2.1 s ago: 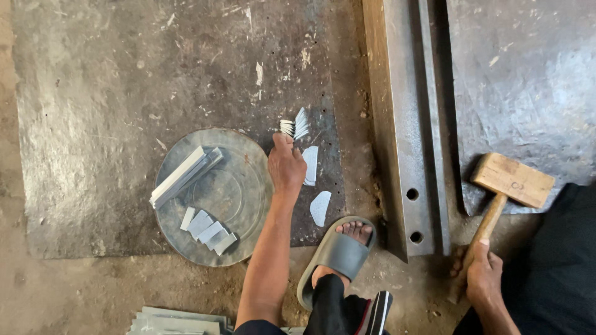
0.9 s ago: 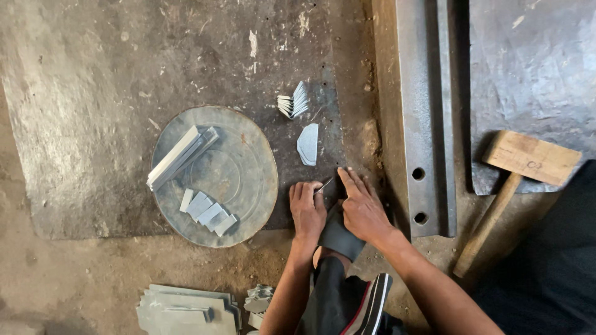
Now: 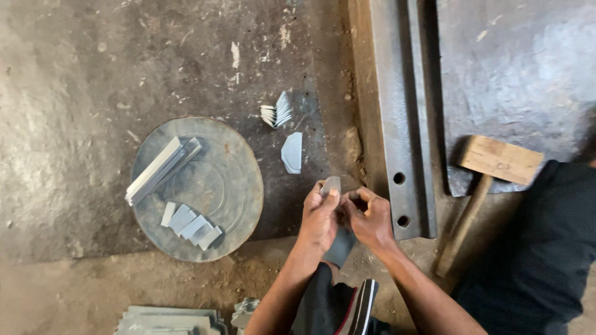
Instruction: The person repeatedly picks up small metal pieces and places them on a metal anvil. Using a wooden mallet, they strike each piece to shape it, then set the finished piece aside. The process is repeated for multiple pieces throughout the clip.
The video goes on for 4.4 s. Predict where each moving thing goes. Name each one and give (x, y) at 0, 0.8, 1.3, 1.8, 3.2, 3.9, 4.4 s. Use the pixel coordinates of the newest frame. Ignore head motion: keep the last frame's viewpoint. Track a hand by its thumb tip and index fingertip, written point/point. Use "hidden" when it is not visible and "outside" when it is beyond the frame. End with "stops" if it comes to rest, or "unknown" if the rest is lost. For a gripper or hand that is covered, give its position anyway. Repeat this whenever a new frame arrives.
wooden mallet: (490, 174) (493, 175) (448, 179) (516, 201) (485, 187) (487, 183) (551, 248)
small half-round sheet metal piece: (331, 188) (376, 167) (382, 163) (384, 164) (390, 184) (372, 158) (378, 159)
left hand: (334, 188)/(335, 185) (371, 159)/(365, 166) (377, 159)/(377, 171) (380, 160)/(379, 172) (383, 185)/(389, 187) (367, 155)/(372, 161) (373, 156)/(377, 160)
right hand: (344, 200)/(344, 203) (454, 221)/(470, 227) (442, 240)/(435, 256) (460, 248)/(444, 265) (406, 201)/(404, 195) (467, 224)/(462, 243) (475, 277)/(454, 272)

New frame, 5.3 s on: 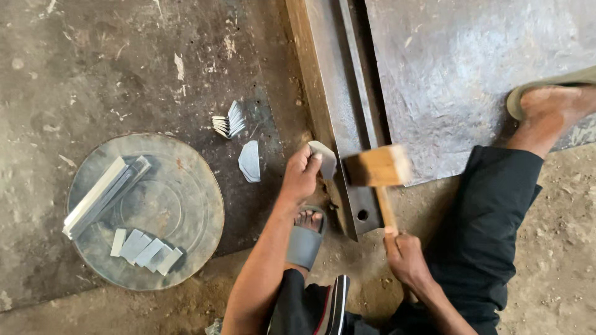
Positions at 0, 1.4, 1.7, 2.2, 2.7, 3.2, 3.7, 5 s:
wooden mallet: (379, 181) (381, 168) (428, 164) (435, 164) (435, 164) (429, 160) (375, 167) (400, 191)
small half-round sheet metal piece: (324, 158) (333, 165) (338, 170) (364, 202) (361, 179) (347, 156) (339, 157) (342, 158)
left hand: (320, 152)/(326, 152) (331, 162)/(333, 161) (335, 167)/(342, 166) (352, 192)/(359, 189) (342, 181)/(348, 183) (331, 159)/(336, 163) stops
right hand: (387, 229)/(394, 251) (389, 221)/(390, 243) (422, 205)/(415, 206) (379, 211)/(383, 213) (398, 193)/(400, 187) (414, 207)/(412, 224) (390, 231)/(384, 245) (396, 240)/(388, 246)

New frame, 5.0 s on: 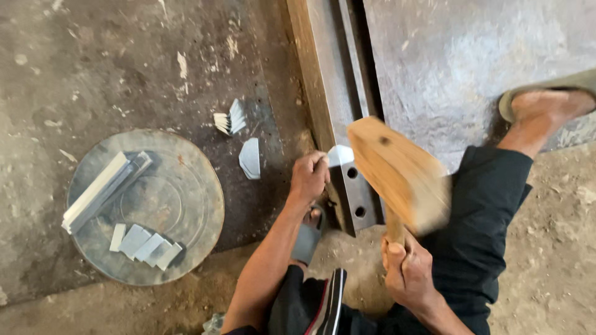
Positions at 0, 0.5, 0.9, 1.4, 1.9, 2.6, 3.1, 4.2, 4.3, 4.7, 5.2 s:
wooden mallet: (397, 186) (365, 160) (360, 168) (376, 165) (373, 165) (426, 150) (418, 160) stops
small half-round sheet metal piece: (340, 155) (333, 157) (333, 156) (334, 155) (334, 157) (332, 155) (226, 141) (221, 130) stops
small half-round sheet metal piece: (250, 158) (250, 158) (250, 158) (250, 158) (250, 158) (250, 158) (250, 158) (251, 153) (252, 154) (255, 157) (264, 174)
left hand: (327, 158)/(330, 162) (324, 159)/(329, 160) (327, 152)/(323, 157) (328, 152)/(324, 160) (328, 152)/(326, 164) (317, 155)/(320, 159) (226, 147)/(229, 141) (254, 166)/(240, 153) (256, 166)/(237, 152) (252, 169)/(239, 156) (258, 180)/(255, 173)
right hand: (393, 234)/(385, 240) (379, 225)/(384, 244) (378, 223)/(389, 240) (382, 226)/(379, 246) (384, 219)/(377, 245) (418, 201)/(400, 212) (411, 195)/(394, 212) (405, 206)/(420, 200) (404, 206)/(417, 199) (403, 203)/(418, 192) (306, 201)/(310, 186)

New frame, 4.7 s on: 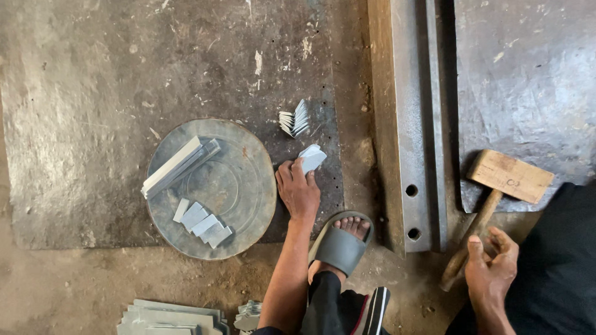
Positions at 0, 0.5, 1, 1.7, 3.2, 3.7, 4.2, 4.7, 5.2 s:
wooden mallet: (499, 191) (499, 191) (499, 191) (499, 191) (499, 191) (504, 187) (469, 185) (545, 241) (472, 200)
small half-round sheet metal piece: (313, 160) (320, 178) (311, 169) (322, 184) (389, 201) (388, 183) (394, 176) stops
left hand: (311, 173)/(300, 158) (315, 185)/(314, 177) (312, 179)/(300, 164) (316, 190)/(317, 184) (384, 197)/(382, 208) (385, 178)/(382, 188) (391, 173)/(387, 185) stops
right hand: (474, 238)/(495, 229) (363, 216)/(369, 201) (347, 210)/(354, 212) (337, 208)/(342, 199) (418, 223)/(420, 219) (464, 230)/(468, 236) (466, 260)/(450, 272) (467, 274)/(454, 288) (457, 267)/(447, 285)

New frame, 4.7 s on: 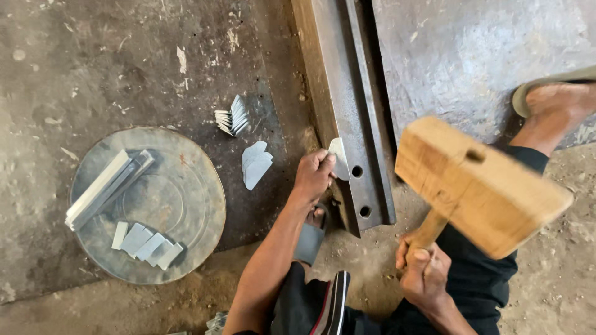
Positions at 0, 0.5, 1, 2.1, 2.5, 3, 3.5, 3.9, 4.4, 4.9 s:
wooden mallet: (466, 195) (407, 170) (417, 139) (417, 174) (443, 181) (371, 171) (375, 170) (396, 175) (449, 190) (398, 169)
small half-round sheet metal piece: (339, 159) (338, 159) (354, 213) (328, 154) (331, 154) (326, 150) (328, 152) (336, 163) stops
left hand: (334, 157)/(332, 169) (335, 156)/(333, 167) (352, 202)/(355, 197) (321, 148)/(322, 156) (324, 148)/(329, 153) (324, 148)/(328, 151) (327, 151)/(334, 154) (333, 161)/(331, 166) stops
right hand: (409, 238)/(401, 254) (402, 233)/(397, 251) (374, 211)/(377, 214) (392, 234)/(394, 243) (415, 242)/(398, 246) (393, 235)/(393, 258) (388, 224)/(398, 245) (401, 233)/(396, 257) (405, 234)/(397, 247) (398, 230)/(391, 248)

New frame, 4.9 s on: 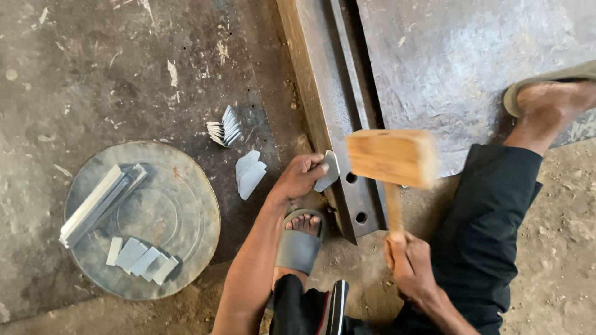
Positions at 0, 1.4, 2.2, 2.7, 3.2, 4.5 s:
wooden mallet: (392, 174) (395, 139) (393, 195) (366, 172) (393, 207) (390, 183)
small half-round sheet metal piece: (328, 171) (338, 171) (337, 164) (333, 165) (338, 164) (339, 163)
right hand: (395, 236)/(388, 255) (375, 208)/(383, 200) (390, 248)/(383, 248) (385, 241)/(389, 256) (385, 257)/(390, 271) (385, 239)/(385, 257)

